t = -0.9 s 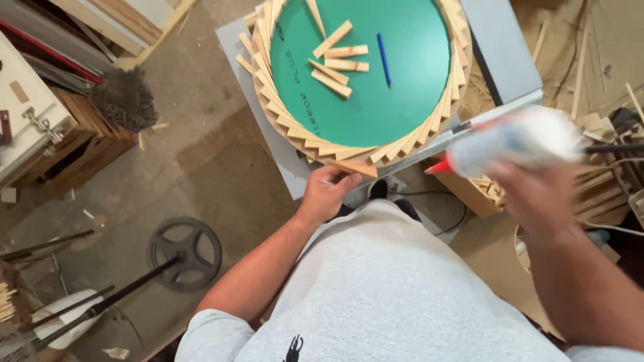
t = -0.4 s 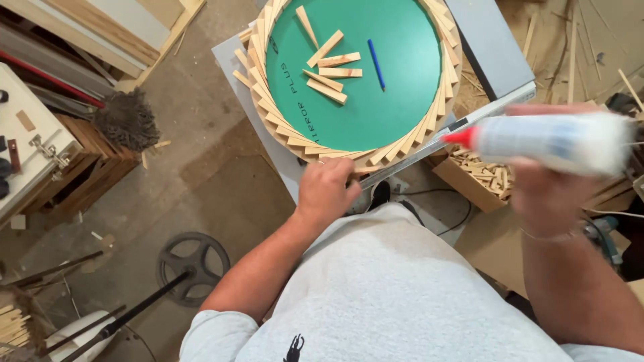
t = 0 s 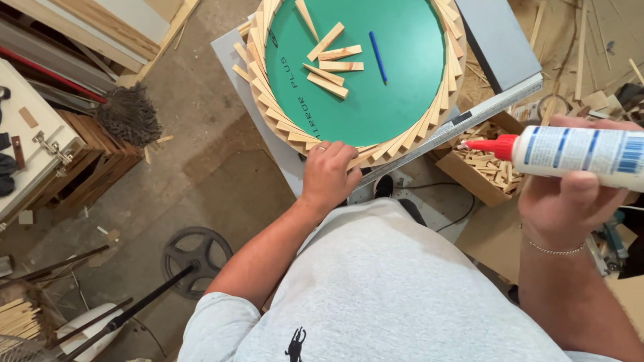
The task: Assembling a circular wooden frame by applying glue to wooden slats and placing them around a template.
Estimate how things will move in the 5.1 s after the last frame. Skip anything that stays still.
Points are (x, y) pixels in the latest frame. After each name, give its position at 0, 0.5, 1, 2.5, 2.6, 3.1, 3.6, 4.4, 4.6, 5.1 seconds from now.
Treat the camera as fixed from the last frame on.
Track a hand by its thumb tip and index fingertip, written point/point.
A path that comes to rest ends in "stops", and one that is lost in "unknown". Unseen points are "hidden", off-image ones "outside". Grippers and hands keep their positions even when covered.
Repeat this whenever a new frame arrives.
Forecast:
white glue bottle with red nozzle: (569, 154) (502, 175) (450, 195) (449, 196) (463, 172) (523, 132) (484, 151) (452, 159) (448, 162) (494, 135)
tapered wooden slat: (354, 161) (367, 148) (380, 165) (383, 177) (384, 177) (370, 157) (361, 161) (372, 157) stops
left hand: (352, 166)/(352, 161) (357, 158)/(356, 163) (373, 169)/(380, 174) (378, 175)/(386, 182) (378, 175)/(388, 182) (363, 175)/(365, 170) (354, 167)/(353, 161) (361, 163)/(365, 163) (363, 164)/(369, 165) (363, 170)/(366, 168)
right hand: (577, 168)/(599, 136) (487, 194)/(497, 148) (432, 220)/(458, 170) (434, 215)/(457, 168) (448, 195)/(472, 153) (528, 136)/(519, 117) (487, 153)/(490, 140) (436, 173)/(462, 139) (431, 178)/(460, 144) (483, 150)/(505, 123)

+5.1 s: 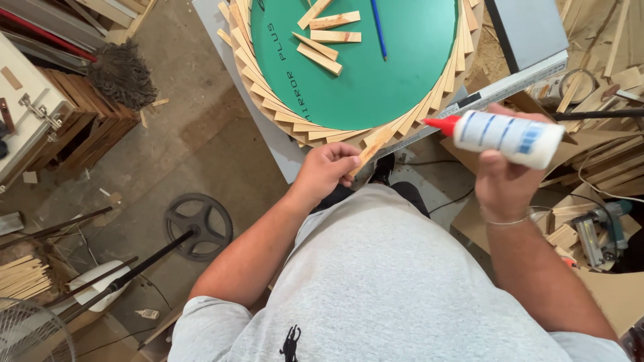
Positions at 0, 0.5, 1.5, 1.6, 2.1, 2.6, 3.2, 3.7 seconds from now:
white glue bottle with red nozzle: (503, 138) (503, 150) (444, 163) (445, 162) (450, 159) (432, 172) (437, 167) (437, 168)
tapered wooden slat: (370, 150) (356, 145) (382, 149) stops
left hand: (357, 159)/(360, 157) (341, 152)/(342, 149) (368, 163)/(368, 156) (368, 163)/(367, 157) (365, 165)/(365, 157) stops
right hand: (488, 154)/(518, 124) (495, 158)/(521, 136) (422, 177)/(457, 144) (422, 174)/(458, 143) (425, 171)/(460, 144) (412, 183)/(445, 154) (416, 179)/(448, 153) (416, 179)/(450, 153)

